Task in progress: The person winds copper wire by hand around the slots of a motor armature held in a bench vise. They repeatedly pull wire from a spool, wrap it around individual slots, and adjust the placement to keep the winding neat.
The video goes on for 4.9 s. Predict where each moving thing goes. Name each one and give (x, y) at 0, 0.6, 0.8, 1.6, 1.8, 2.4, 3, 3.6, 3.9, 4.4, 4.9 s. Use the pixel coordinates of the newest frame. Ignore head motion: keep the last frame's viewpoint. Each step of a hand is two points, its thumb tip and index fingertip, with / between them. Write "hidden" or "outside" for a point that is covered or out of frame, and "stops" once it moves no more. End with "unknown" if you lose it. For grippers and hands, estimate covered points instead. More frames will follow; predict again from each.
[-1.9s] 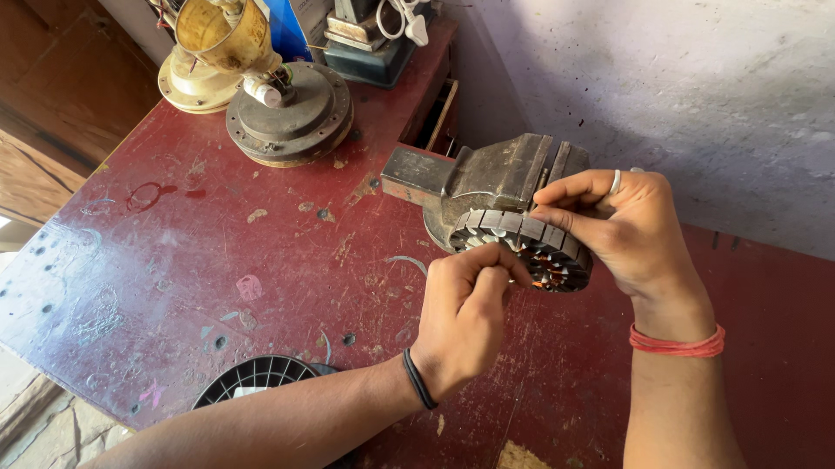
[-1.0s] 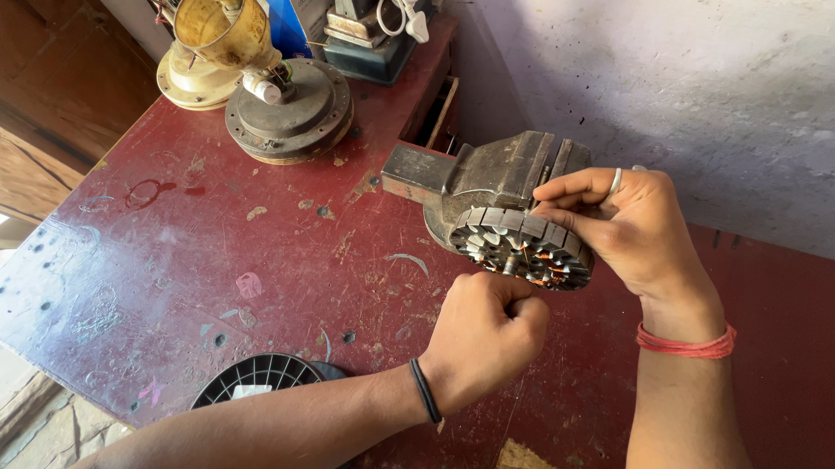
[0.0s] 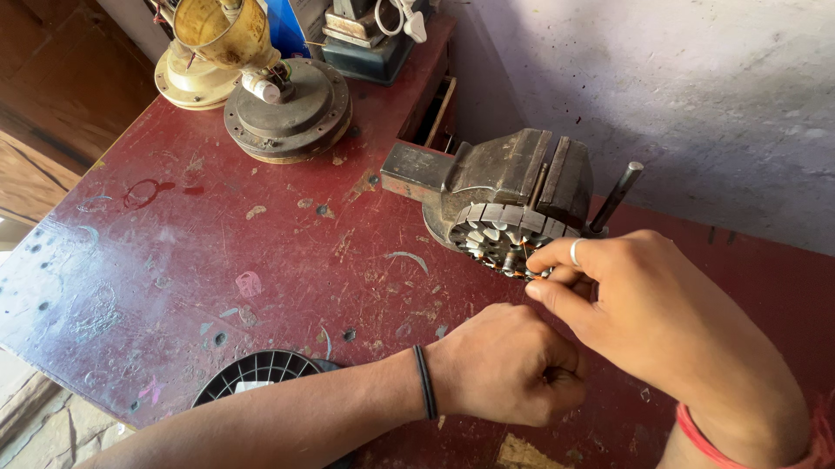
thin copper wire: (538, 280) (536, 296) (542, 261) (544, 267) (545, 266) (569, 237) (557, 212) (561, 215) (560, 217) (561, 223) (575, 328)
left hand: (570, 391)/(557, 394) (521, 255)/(540, 267) (534, 278)/(549, 278) (521, 239)/(506, 267) (529, 237)/(508, 270) (531, 241)/(507, 268) (531, 244)/(509, 267) (543, 248)/(530, 271) (617, 345)/(598, 329) (627, 413)/(607, 364) outside
right hand: (525, 280)/(529, 256) (556, 342)/(549, 318) (574, 294)/(562, 248) (571, 281)/(556, 257) (565, 282)/(556, 259) (600, 218)/(598, 208) (561, 183)/(563, 172) (561, 175)/(564, 161) (557, 175)/(560, 164) (554, 172)/(556, 163) (560, 170)/(562, 160)

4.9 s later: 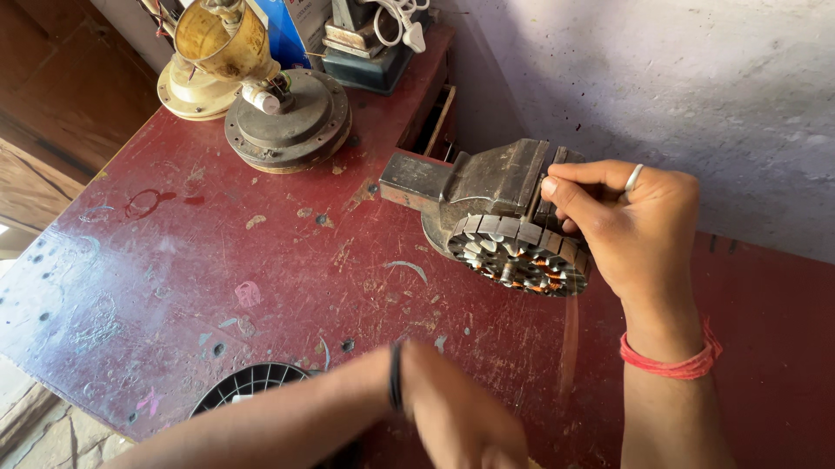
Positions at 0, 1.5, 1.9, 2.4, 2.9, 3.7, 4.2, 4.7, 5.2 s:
thin copper wire: (569, 332) (509, 226) (517, 236) (516, 247) (513, 264) (525, 274) (535, 285) (546, 295) (551, 299)
left hand: outside (446, 235)/(492, 264) (508, 262)/(528, 257) (496, 283)/(513, 286) (500, 297)/(514, 308) (527, 330)/(545, 344) (542, 344)/(558, 354) (560, 379)/(582, 379) (559, 388)/(583, 381)
right hand: (552, 176)/(554, 165) (529, 202)/(530, 190) (528, 204)/(527, 191) (536, 213)/(529, 199) (540, 217)/(530, 204) (561, 214)/(543, 197) (525, 262)/(527, 213) (550, 290)/(531, 262) (548, 291)/(532, 264)

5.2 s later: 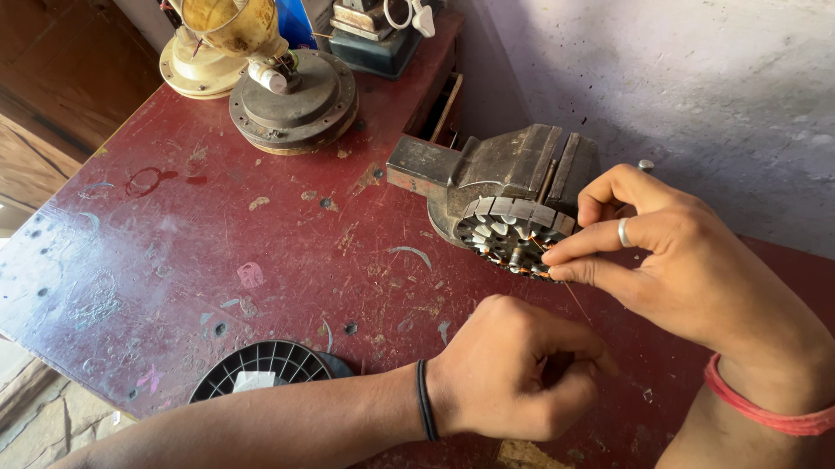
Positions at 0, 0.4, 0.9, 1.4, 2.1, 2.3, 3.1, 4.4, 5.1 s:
thin copper wire: (569, 289) (556, 260) (560, 245) (559, 230) (543, 212) (540, 216) (531, 244) (544, 267) (573, 301)
left hand: (577, 379)/(600, 371) (539, 258)/(526, 252) (542, 242)/(515, 271) (541, 242)/(517, 268) (540, 242)/(521, 268) (533, 256)/(524, 264) (494, 274)/(514, 289) (560, 346)/(559, 358) (576, 382)/(585, 387)
right hand: (564, 282)/(549, 254) (573, 274)/(566, 249) (591, 251)/(591, 245) (595, 221)/(593, 216) (562, 186)/(560, 179) (554, 188)/(555, 178) (550, 197)/(549, 183) (588, 204)/(572, 184) (563, 298)/(553, 270)

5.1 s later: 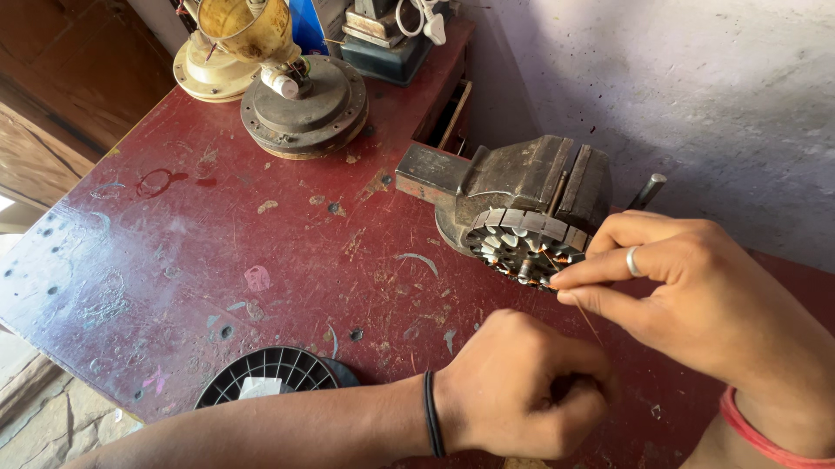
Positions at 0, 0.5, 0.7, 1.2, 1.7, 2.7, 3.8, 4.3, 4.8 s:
thin copper wire: (583, 313) (567, 277) (567, 267) (591, 241) (566, 225) (548, 263) (563, 288) (580, 288) (569, 272)
left hand: (586, 394)/(595, 399) (553, 255)/(532, 280) (551, 251)/(533, 277) (554, 253)/(529, 280) (555, 254)/(530, 281) (550, 303)/(562, 315) (592, 410)/(595, 412) (561, 339)/(569, 297) (556, 264)/(508, 260)
right hand: (572, 308)/(563, 280) (588, 295)/(581, 280) (592, 283)/(586, 275) (613, 225)/(612, 224) (582, 203)/(577, 206) (560, 212)/(558, 206) (593, 246)/(575, 232) (582, 290)/(565, 265) (590, 290)/(581, 276)

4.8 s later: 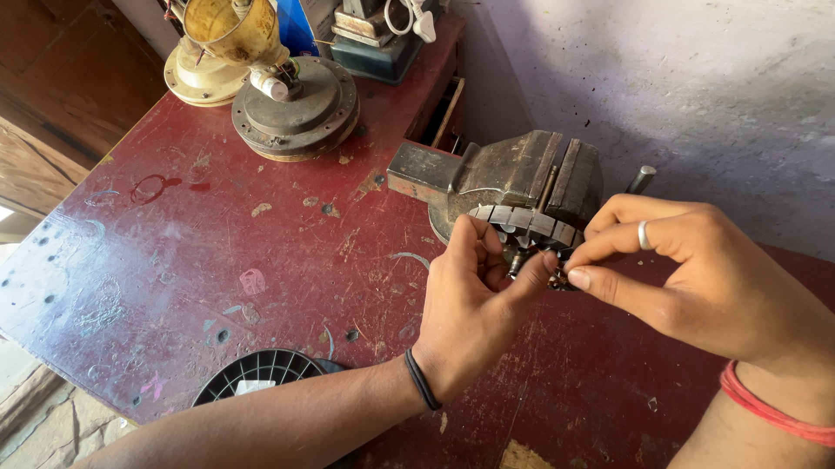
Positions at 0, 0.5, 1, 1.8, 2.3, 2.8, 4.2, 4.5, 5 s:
thin copper wire: (560, 267) (580, 243) (568, 219) (550, 225) (529, 246) (529, 252) (549, 315) (555, 321) (554, 330)
left hand: (547, 260)/(498, 257) (543, 248)/(496, 257) (542, 249)/(495, 258) (520, 279)/(554, 280) (489, 272)/(509, 297) (511, 289)/(507, 322) outside outside/(562, 466) outside
right hand: (581, 285)/(572, 271) (609, 231)/(603, 227) (585, 191)/(584, 186) (564, 195)/(561, 192) (546, 204)/(546, 195) (556, 214)/(550, 203) (546, 259)/(530, 207) (540, 258)/(542, 212) (607, 259)/(622, 220)

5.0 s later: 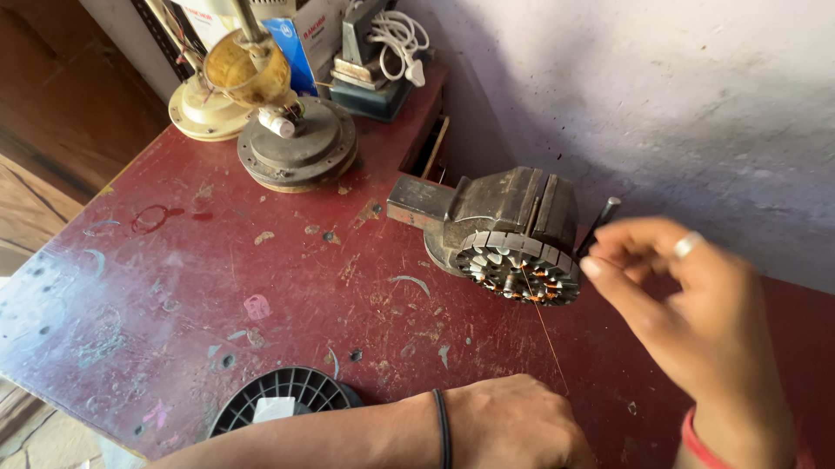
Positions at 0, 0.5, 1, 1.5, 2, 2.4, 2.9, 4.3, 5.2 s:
thin copper wire: (547, 332) (534, 319) (534, 383) (498, 414) (500, 411) (500, 411) (500, 411) (509, 356) (500, 418)
black plastic wire spool: (283, 422) (283, 422) (287, 461) (291, 441) stops
left hand: outside outside (509, 451)/(530, 440) (495, 242)/(490, 233) (511, 266)/(527, 232) (484, 254)/(517, 221) (497, 259)/(520, 226) (463, 237)/(501, 217) (496, 272)/(519, 239)
right hand: (589, 268)/(599, 237) (545, 377)/(537, 358) (557, 468)/(550, 454) outside (570, 314)/(626, 243) (523, 282)/(578, 212) (524, 272)/(568, 227) (520, 360)/(510, 349) outside

